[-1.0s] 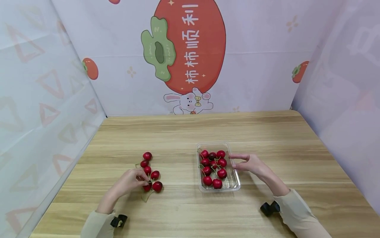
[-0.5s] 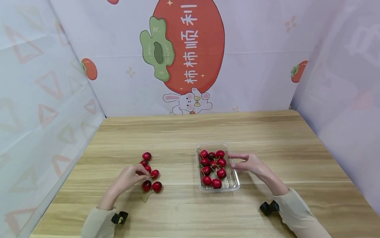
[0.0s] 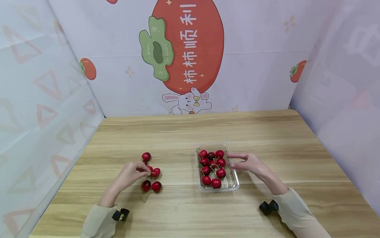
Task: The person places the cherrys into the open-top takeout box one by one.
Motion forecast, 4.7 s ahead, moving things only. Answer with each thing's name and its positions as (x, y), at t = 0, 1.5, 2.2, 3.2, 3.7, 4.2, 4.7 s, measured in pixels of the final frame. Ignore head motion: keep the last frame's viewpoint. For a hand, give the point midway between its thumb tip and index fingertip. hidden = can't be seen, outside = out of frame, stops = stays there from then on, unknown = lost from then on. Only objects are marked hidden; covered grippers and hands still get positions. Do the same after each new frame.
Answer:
pair of red cherries: (153, 171) (165, 166) (175, 163) (193, 160) (203, 163) (211, 166) (216, 171)
left hand: (149, 175) (161, 164) (172, 160) (192, 156) (204, 158) (213, 162) (219, 167)

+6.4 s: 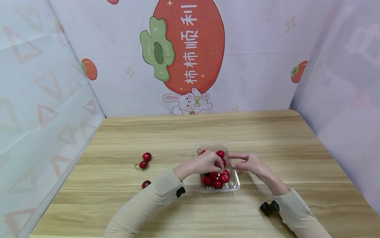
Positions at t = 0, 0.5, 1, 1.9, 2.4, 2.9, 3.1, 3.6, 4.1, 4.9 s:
left hand: (224, 173) (220, 171) (210, 169) (192, 170) (180, 172) (168, 176) (164, 179) (156, 185) (151, 191) (148, 196)

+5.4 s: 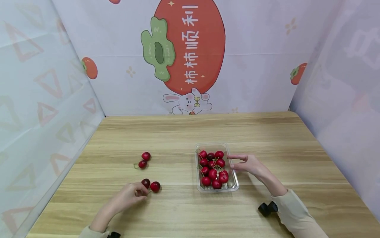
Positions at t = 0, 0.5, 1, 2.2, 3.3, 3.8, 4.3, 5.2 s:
pair of red cherries: (150, 185) (151, 185) (153, 183) (154, 181) (156, 175) (159, 172) (165, 167) (177, 160)
left hand: (147, 198) (147, 199) (147, 200) (147, 196) (147, 176) (151, 170) (157, 165) (169, 157)

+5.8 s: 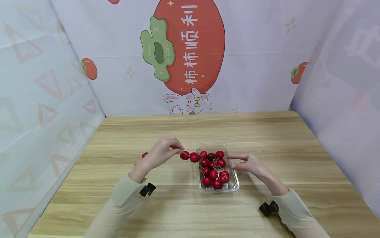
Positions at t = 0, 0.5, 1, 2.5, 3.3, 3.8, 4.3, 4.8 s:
pair of red cherries: (190, 157) (200, 157) (210, 157) (215, 156) stops
left hand: (183, 152) (195, 151) (206, 151) (215, 153) (212, 154) (204, 155) (197, 155) (185, 156)

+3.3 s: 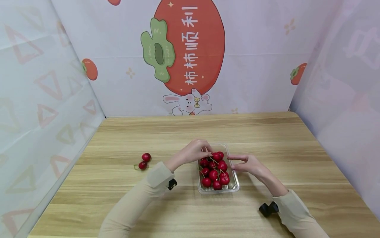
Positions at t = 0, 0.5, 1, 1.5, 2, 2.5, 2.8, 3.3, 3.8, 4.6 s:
left hand: (212, 155) (204, 155) (197, 155) (185, 156) (173, 157) (162, 160) (156, 161) (148, 165) (141, 166) (134, 166)

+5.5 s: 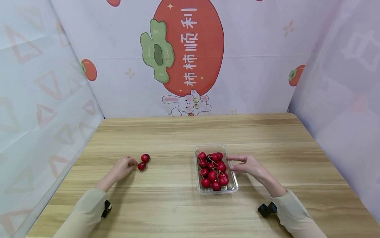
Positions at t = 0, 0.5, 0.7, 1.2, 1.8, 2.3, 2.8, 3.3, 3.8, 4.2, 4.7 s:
pair of red cherries: (144, 162) (143, 162) (143, 163) (144, 163) (147, 162) (150, 161) (153, 159) (159, 157) (167, 155) (176, 154) (186, 154)
left hand: (134, 167) (134, 167) (134, 167) (134, 167) (136, 168) (139, 167) (141, 165) (147, 162) (155, 161) (164, 159) (175, 158)

